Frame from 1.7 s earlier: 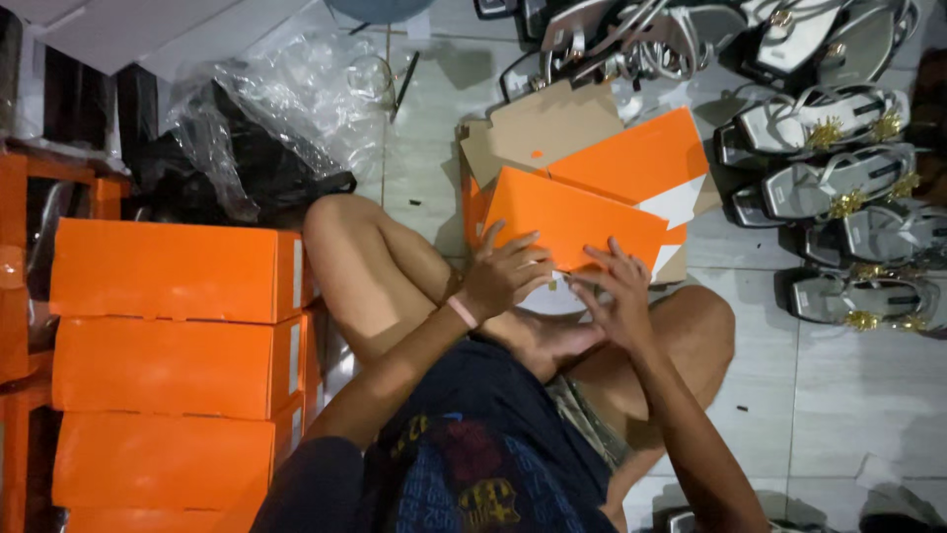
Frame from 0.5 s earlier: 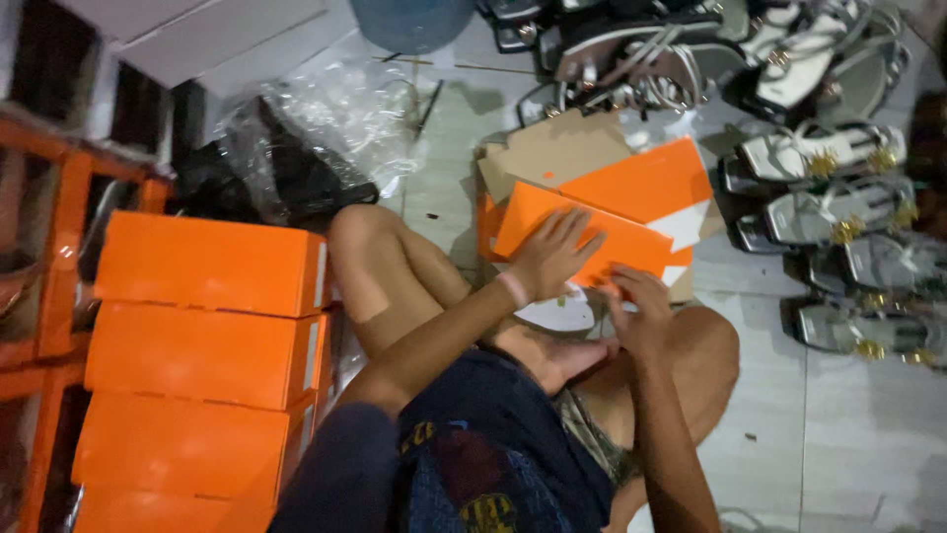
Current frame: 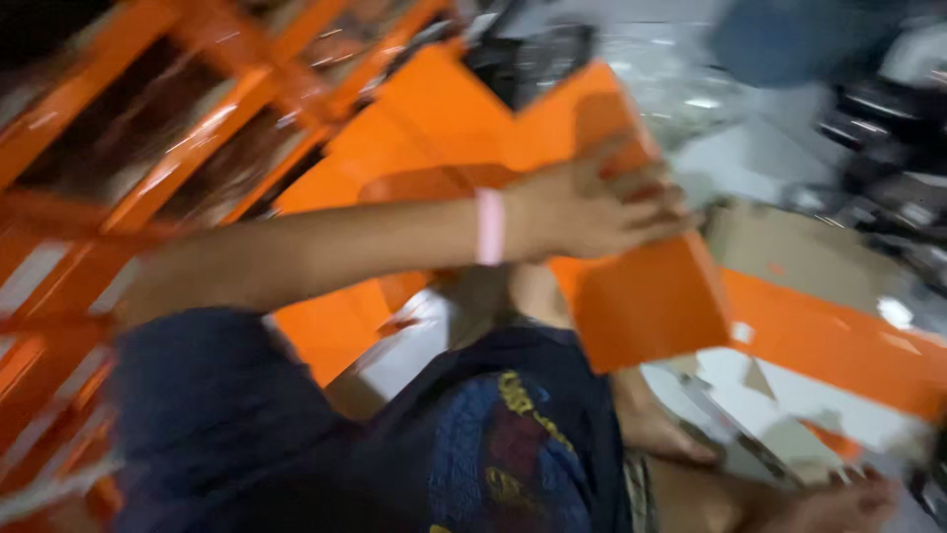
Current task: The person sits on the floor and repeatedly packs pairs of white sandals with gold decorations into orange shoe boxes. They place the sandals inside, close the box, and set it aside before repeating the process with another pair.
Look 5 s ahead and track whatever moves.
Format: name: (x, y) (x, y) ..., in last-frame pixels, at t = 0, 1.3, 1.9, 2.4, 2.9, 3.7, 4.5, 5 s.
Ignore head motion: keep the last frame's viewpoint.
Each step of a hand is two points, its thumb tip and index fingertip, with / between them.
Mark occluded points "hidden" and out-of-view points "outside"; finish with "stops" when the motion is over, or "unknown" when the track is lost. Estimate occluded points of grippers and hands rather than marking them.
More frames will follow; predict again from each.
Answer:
orange shoe box: (621, 222) (222, 291) hidden hidden hidden hidden hidden hidden
orange shoe box: (821, 338) (821, 338) (758, 311) (791, 326) (723, 346) (739, 384) (740, 385) (775, 360)
left hand: (630, 239)/(699, 216) (453, 275)/(466, 254) (682, 339)/(710, 354) (690, 368)/(714, 369) (687, 256)/(680, 223) (685, 328)/(729, 314) (706, 327)/(703, 308) (740, 233)/(736, 235)
right hand: (842, 460)/(843, 457) (780, 399)/(769, 396) (663, 387)/(668, 381) (694, 402)/(743, 392) (708, 400)/(723, 422) (767, 439)/(789, 434) (752, 411)/(809, 420) (707, 432)/(741, 418)

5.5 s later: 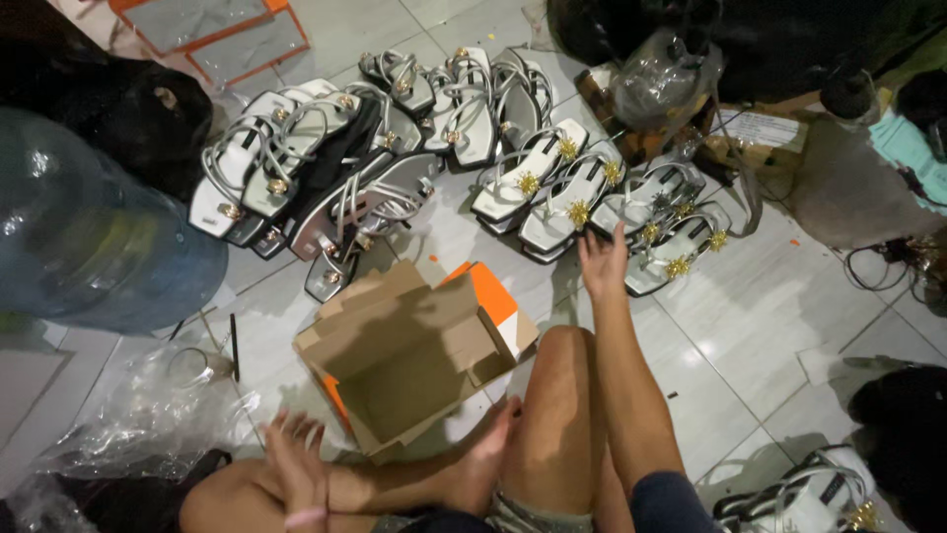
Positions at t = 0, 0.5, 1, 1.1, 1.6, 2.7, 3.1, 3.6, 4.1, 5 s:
white sandal with spiky ornament: (648, 200) (693, 166) (524, 412) (517, 414) (623, 335) (448, 348) (429, 351) (429, 351) (429, 351) hidden
white sandal with spiky ornament: hidden (666, 203) (422, 409) (410, 415) (449, 361) (423, 389) (423, 389) (423, 389) hidden hidden
left hand: (266, 425)/(284, 406) (287, 442)/(279, 431) (352, 407)/(364, 353) (361, 408)/(369, 376) (422, 365)/(413, 341) (401, 407)/(398, 359) (366, 408)/(355, 372) (383, 405)/(359, 392) (392, 397)/(354, 357) (388, 415)/(376, 383)
right hand: (625, 211)/(603, 209) (641, 262)/(655, 242) (588, 394)/(567, 374) (580, 395)/(560, 377) (666, 369)/(648, 341) (498, 354)/(488, 338) (513, 349)/(500, 306) (503, 363)/(488, 312) (476, 359)/(473, 308) (465, 387)/(431, 365)

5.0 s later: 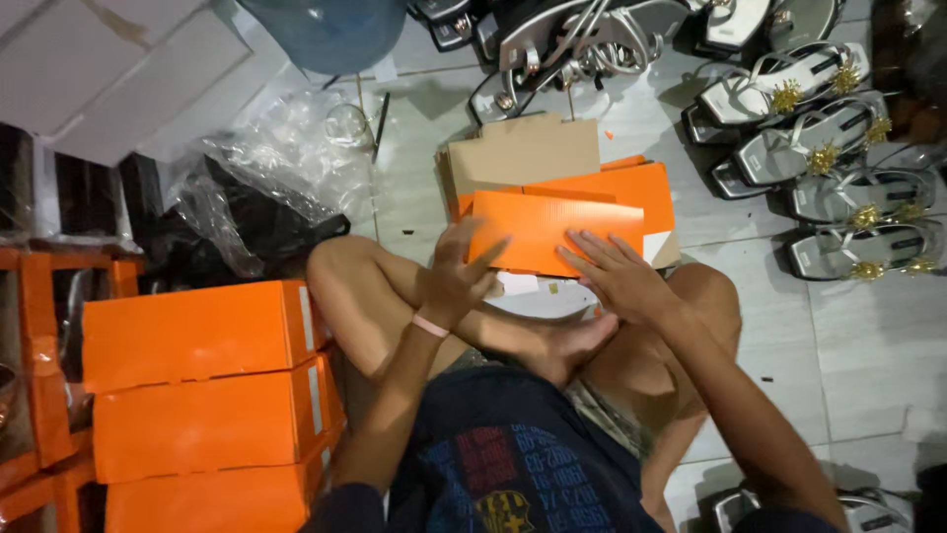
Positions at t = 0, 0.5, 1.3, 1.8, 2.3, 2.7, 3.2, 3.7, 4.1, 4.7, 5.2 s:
orange shoe box: (556, 234) (556, 235) (553, 239) (551, 236) (552, 227) (533, 214) (262, 374) (248, 432) (202, 495) stops
orange shoe box: (584, 181) (584, 181) (584, 181) (584, 181) (584, 181) (584, 181) (584, 181) (584, 181) (584, 181) (551, 217) (537, 241)
left hand: (497, 275)/(502, 241) (515, 281)/(516, 268) (541, 291)/(534, 290) (539, 276)/(530, 267) (540, 275)/(538, 272) (489, 336)/(487, 323) outside outside (294, 508)/(259, 476) (528, 259)/(534, 255) (470, 240)/(440, 199)
right hand: (581, 286)/(558, 250) (589, 291)/(570, 259) (564, 300)/(569, 286) (560, 283)/(577, 268) (560, 279)/(565, 255) (530, 254)/(518, 175) (282, 428)/(214, 377) (292, 485)/(230, 451) (470, 317)/(462, 303) (538, 328)/(536, 304) (592, 275)/(612, 266)

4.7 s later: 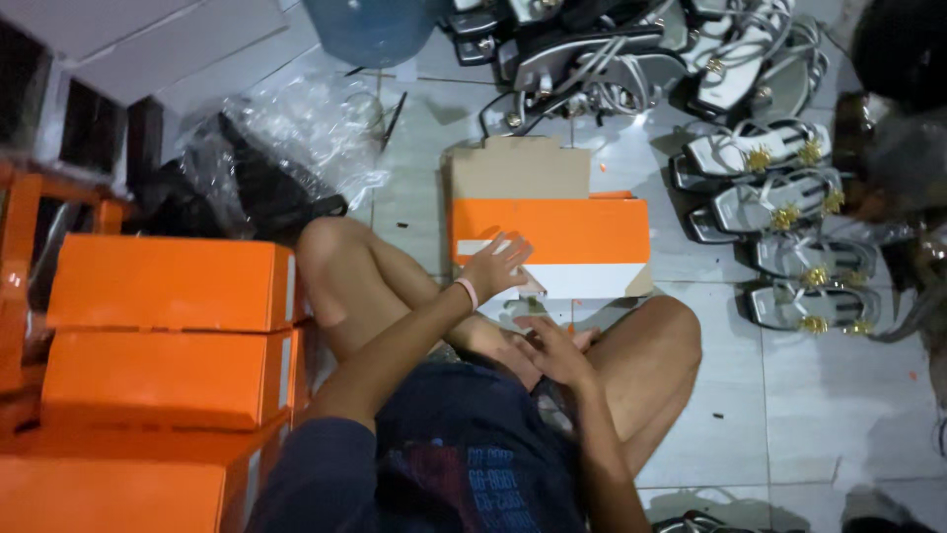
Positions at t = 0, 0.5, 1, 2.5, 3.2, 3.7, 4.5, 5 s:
orange shoe box: (550, 232) (535, 252) (550, 271) (545, 250) (576, 238) stops
white sandal with gold flower: (814, 308) (814, 308) (814, 308) (814, 308) (814, 308) (834, 317) (577, 345) (671, 356)
white sandal with gold flower: hidden hidden hidden hidden hidden (808, 326) (548, 266) (560, 261)
left hand: (517, 275)/(524, 272) (470, 243)/(446, 200) (502, 290)/(509, 246) (431, 192)/(445, 184) (388, 245)/(386, 240) (403, 268)/(398, 259) (519, 261)/(528, 227) (514, 262)/(504, 234)
right hand: (518, 343)/(519, 320) (579, 297)/(598, 291) (567, 266)/(587, 252) (586, 306)/(619, 297) (742, 302)/(746, 312) (789, 317)/(804, 317) (640, 369)/(629, 342) (699, 413)/(697, 378)

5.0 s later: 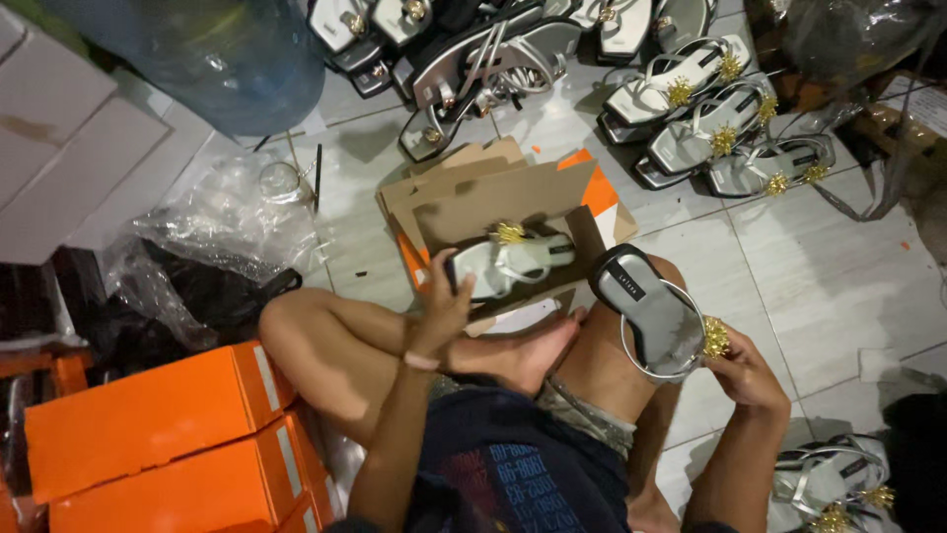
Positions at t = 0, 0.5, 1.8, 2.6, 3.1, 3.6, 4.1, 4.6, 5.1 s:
orange shoe box: (511, 237) (511, 237) (497, 238) (497, 243) (494, 240) (497, 253) stops
white sandal with gold flower: (654, 311) (571, 284) (496, 249) (496, 249) (496, 249) hidden hidden hidden hidden
white sandal with gold flower: (511, 262) (488, 283) (488, 283) hidden hidden hidden hidden hidden hidden
left hand: (471, 275)/(454, 251) (482, 270)/(485, 226) (419, 281)/(408, 233) (453, 283)/(426, 231) (451, 279)/(427, 230) (458, 309)/(465, 284) (453, 304)/(465, 284) (487, 316)/(485, 309) (488, 296)/(478, 286)
right hand: (698, 356)/(687, 323) (637, 307)/(626, 279) (590, 281)/(591, 233) (537, 277)/(558, 223) (455, 186)/(439, 126) (530, 296)/(506, 265) (545, 300)/(510, 274) (513, 316)/(511, 308) (508, 292)/(515, 277)

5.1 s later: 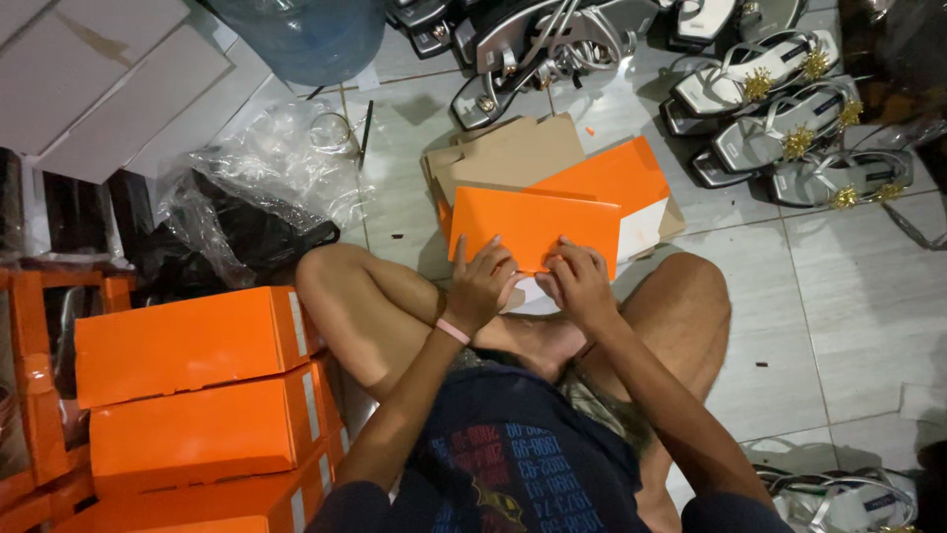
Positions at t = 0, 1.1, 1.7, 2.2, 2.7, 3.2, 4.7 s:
orange shoe box: (534, 234) (502, 224) (170, 429) (177, 442) stops
orange shoe box: (592, 178) (592, 178) (592, 178) (592, 178) (566, 200) (536, 220) (543, 247)
left hand: (521, 276)/(512, 265) (492, 311)/(480, 295) (521, 319)/(512, 287) (524, 308)/(527, 282) (559, 283)/(568, 274) (471, 243)/(430, 205) (513, 245)/(494, 225)
right hand: (541, 276)/(552, 262) (538, 265)/(518, 192) (242, 421)/(186, 361) (378, 336)/(357, 309) (578, 302)/(575, 292) (579, 274)/(601, 260) (589, 238)/(626, 197)

